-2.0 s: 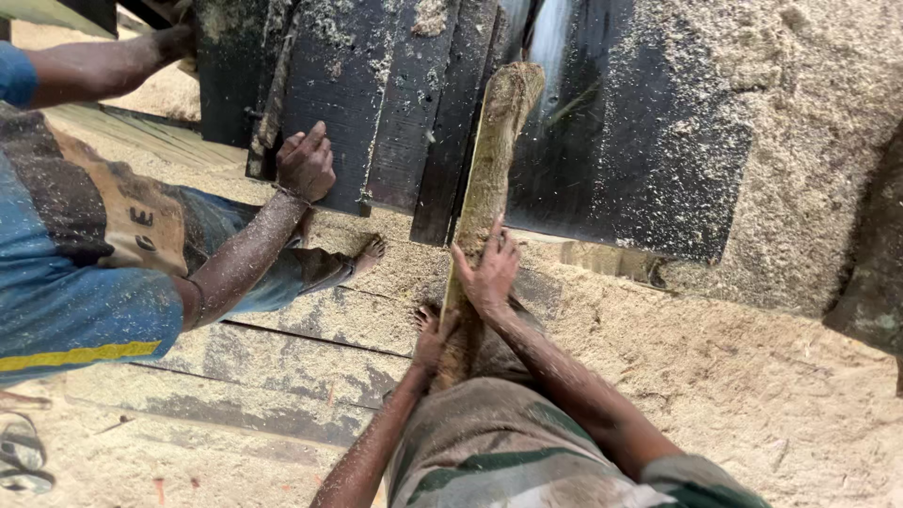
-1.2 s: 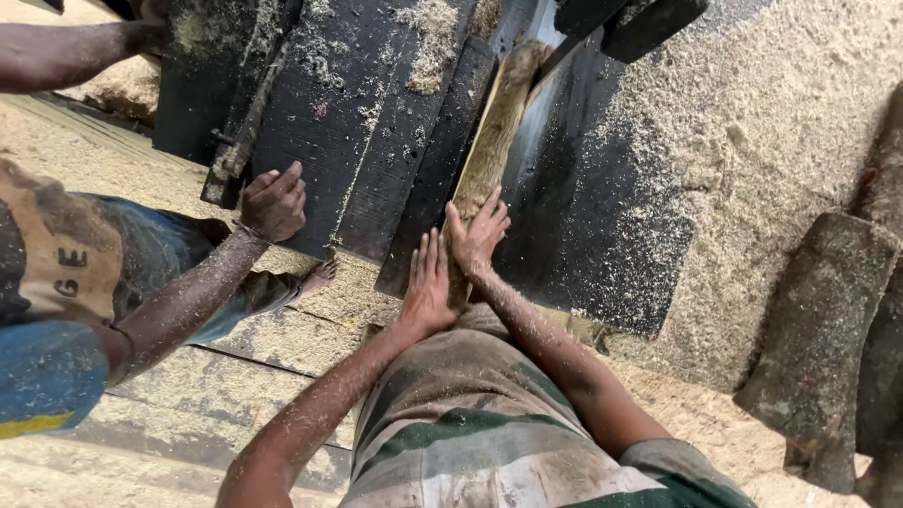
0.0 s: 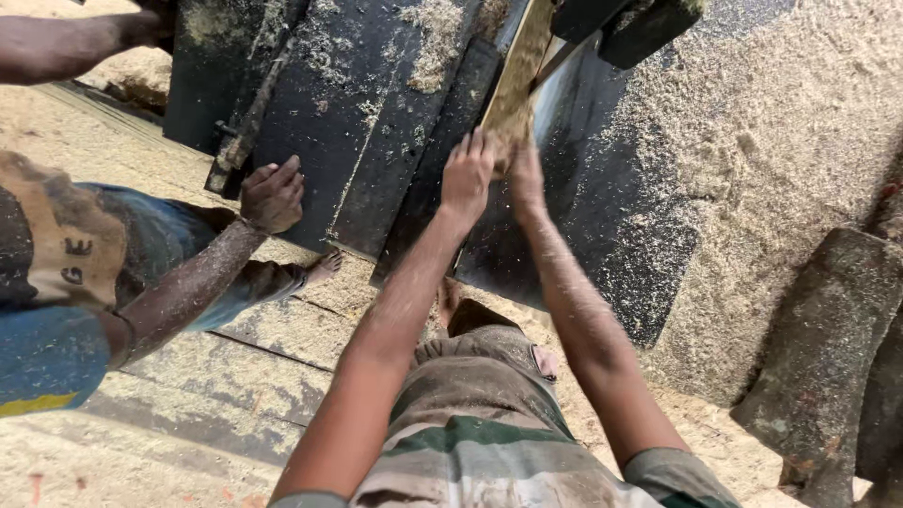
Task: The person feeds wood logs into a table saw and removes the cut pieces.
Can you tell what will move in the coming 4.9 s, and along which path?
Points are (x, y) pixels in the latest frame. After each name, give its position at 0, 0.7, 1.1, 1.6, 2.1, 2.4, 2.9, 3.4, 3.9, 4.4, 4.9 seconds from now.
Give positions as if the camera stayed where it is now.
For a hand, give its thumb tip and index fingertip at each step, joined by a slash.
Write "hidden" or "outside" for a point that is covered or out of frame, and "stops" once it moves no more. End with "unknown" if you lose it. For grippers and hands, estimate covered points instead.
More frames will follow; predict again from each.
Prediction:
slim half-sawn log: (519, 71) (571, 90) (571, 90) (571, 90) (571, 90) (571, 90) hidden hidden hidden hidden hidden
long dark spacer strip: (440, 158) (452, 152) (476, 172) (417, 231) (453, 248) stops
short thick log: (821, 346) (821, 346) (821, 346) (821, 346) (821, 346) (700, 335) (678, 324) (607, 285) (639, 288) (584, 324) (503, 297)
left hand: (484, 165)/(486, 133) (429, 269)/(437, 283) (429, 308)/(438, 308) (381, 364)/(374, 353) (241, 314)/(248, 319) (311, 371)/(304, 380) (482, 384)/(470, 369) (601, 435)/(556, 358) (638, 441)/(609, 390) (538, 460)/(489, 389) (465, 465)/(422, 391)
right hand: (520, 147)/(534, 132) (556, 286)/(596, 265) (531, 376)/(547, 361) (523, 406)/(530, 395) (609, 443)/(610, 438) (765, 411)/(781, 423) (655, 374)/(683, 365) (604, 368)/(672, 357) (640, 374)/(689, 348) (571, 417)/(586, 378) (476, 404)/(528, 375)

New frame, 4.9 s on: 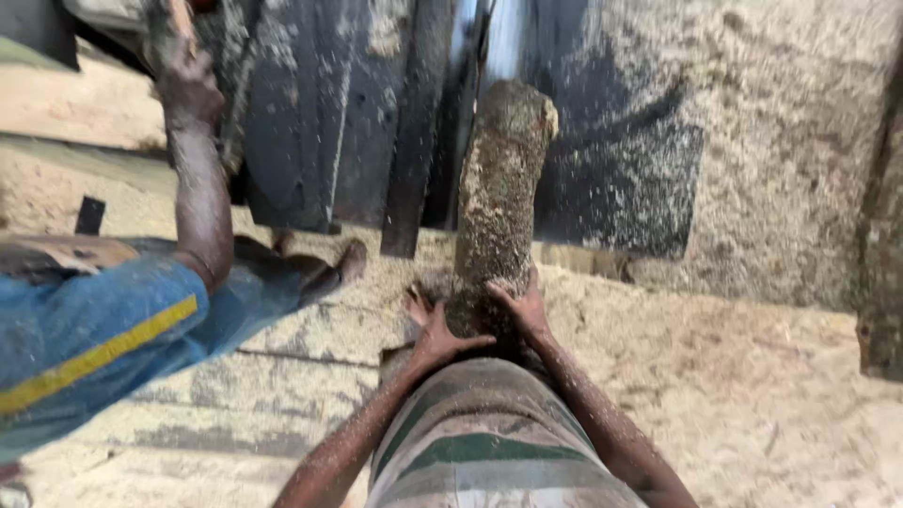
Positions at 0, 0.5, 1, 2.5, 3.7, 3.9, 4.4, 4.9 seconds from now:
short thick log: (501, 205) (491, 143) (497, 74) (482, 9) (538, 45) (532, 113) (490, 213) (472, 200)
left hand: (490, 340)/(441, 295) (486, 278)/(442, 243) (492, 206)/(453, 182) (490, 79)/(432, 73) (456, 294)/(437, 277) (493, 262)/(470, 240) (456, 292)/(458, 295) (476, 341)/(427, 268)
right hand: (489, 287)/(539, 262) (483, 224)/(529, 201) (489, 148)/(526, 128) (507, 22)/(539, 23) (626, 108)/(625, 115) (571, 166)/(573, 173) (476, 301)/(519, 285) (456, 287)/(508, 258)

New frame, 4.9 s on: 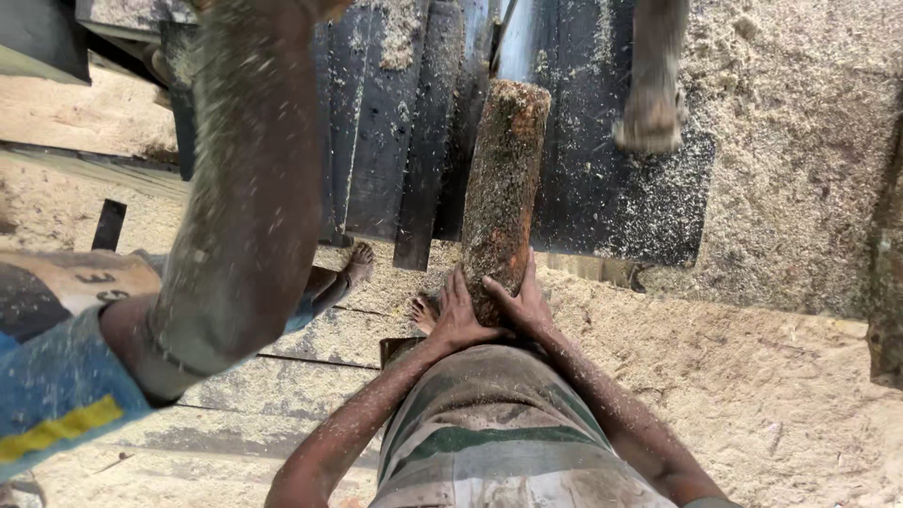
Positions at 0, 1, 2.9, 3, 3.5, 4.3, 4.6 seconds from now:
long dark spacer strip: (427, 137) (427, 137) (404, 100) (385, 90) (374, 128) stops
short thick log: (502, 195) (488, 86) outside outside (530, 44) (483, 158) (477, 91)
left hand: (508, 337)/(454, 264) (496, 195)/(440, 138) (383, 220)/(347, 224) (379, 224)/(340, 225) (399, 297)/(373, 296) (440, 282)/(446, 253) (433, 207)/(444, 173)
right hand: (488, 285)/(537, 251) (487, 132)/(534, 123) (425, 134)/(440, 120) (385, 142)/(409, 120) (506, 104)/(536, 79) (444, 188)/(515, 164) (442, 114)/(514, 98)

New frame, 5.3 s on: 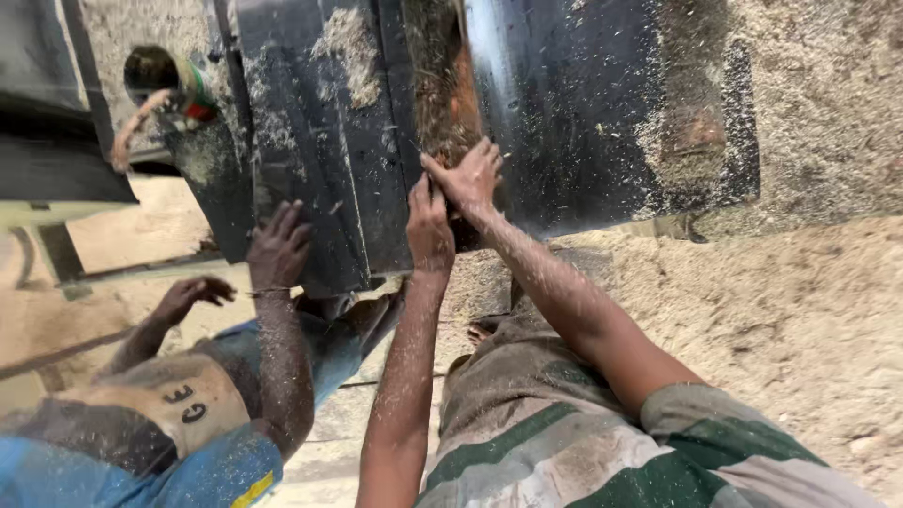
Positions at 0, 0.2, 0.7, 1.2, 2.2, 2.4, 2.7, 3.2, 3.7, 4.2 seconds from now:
long dark spacer strip: (399, 120) (399, 120) (399, 120) (399, 120) (399, 120) (399, 120) (399, 120) (340, 196) (364, 184) (364, 184)
short thick log: (447, 96) (420, 73) hidden hidden hidden hidden hidden hidden hidden hidden
thin bark-covered slab: (691, 78) (691, 78) (674, 98) (547, 162) (440, 175) (433, 144) (410, 98) (439, 63) (471, 24) (499, 154)
left hand: (445, 198)/(431, 184) (424, 157)/(411, 149) (412, 144)/(393, 125) (495, 309)/(490, 301) (456, 275)/(473, 275) (439, 306)/(459, 311) (417, 382)/(432, 378) (372, 318)/(388, 299) (422, 336)/(445, 333) (460, 342)/(469, 336)
right hand: (421, 162)/(490, 141) (398, 132)/(464, 105) (644, 102)/(715, 66) (519, 239)/(565, 207) (493, 265)/(481, 224) (477, 227)/(467, 183) (450, 161)/(440, 112) (435, 161)/(428, 125) (444, 214)/(442, 185) (493, 264)/(522, 224)

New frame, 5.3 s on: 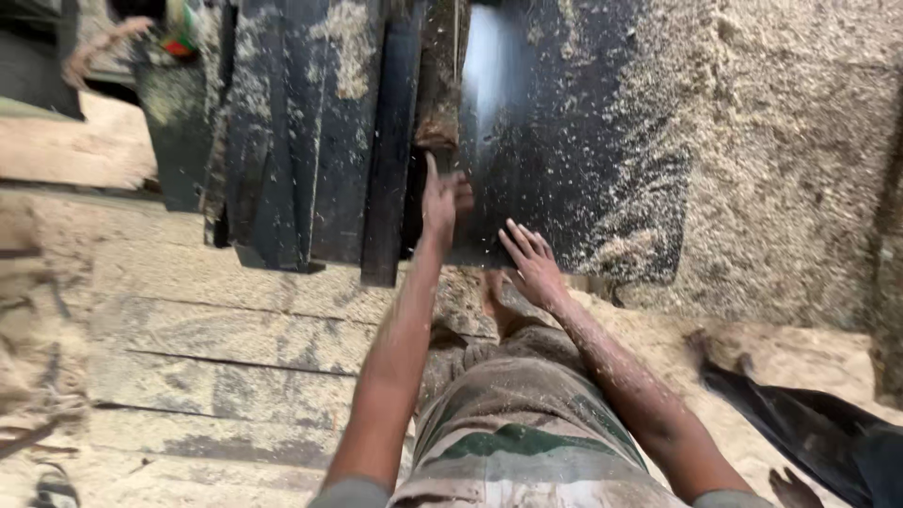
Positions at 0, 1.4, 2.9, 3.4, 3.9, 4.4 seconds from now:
long narrow log with orange marks: hidden hidden (701, 127) (615, 146) (573, 175) (556, 185)
left hand: (447, 185)/(449, 173) (405, 339)/(396, 337) (576, 284)/(552, 264) (599, 317)/(525, 272) (545, 332)/(523, 310) (521, 370)/(520, 341)
right hand: (504, 268)/(503, 229) (663, 247)/(695, 260) (633, 225)/(684, 204) (592, 280)/(586, 289) (560, 304)/(566, 300) (499, 336)/(564, 295)

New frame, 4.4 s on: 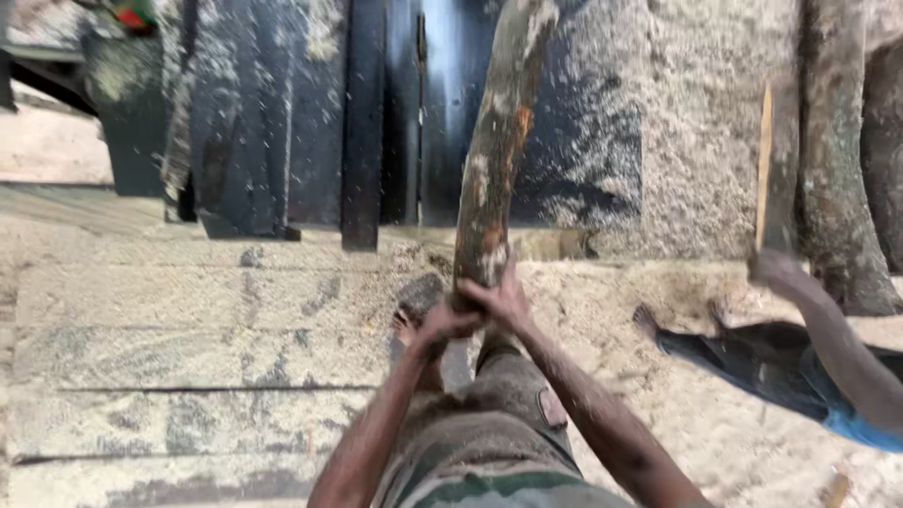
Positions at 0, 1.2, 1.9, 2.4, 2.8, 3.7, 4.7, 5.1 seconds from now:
long narrow log with orange marks: (499, 148) (430, 154) (437, 65) (432, 30) (438, 8) outside outside (548, 72)
left hand: (485, 323)/(481, 302) (459, 320)/(450, 298) (474, 213)/(433, 209) (468, 156)/(411, 164) (469, 103)/(414, 120) (399, 290)/(402, 296) (393, 288)/(388, 301) (418, 284)/(412, 289)
right hand: (462, 289)/(516, 252) (433, 292)/(474, 250) (443, 168)/(465, 129) (437, 107)/(456, 82) (465, 63)/(474, 69) outside (532, 121)/(526, 119) (518, 134)/(575, 91)

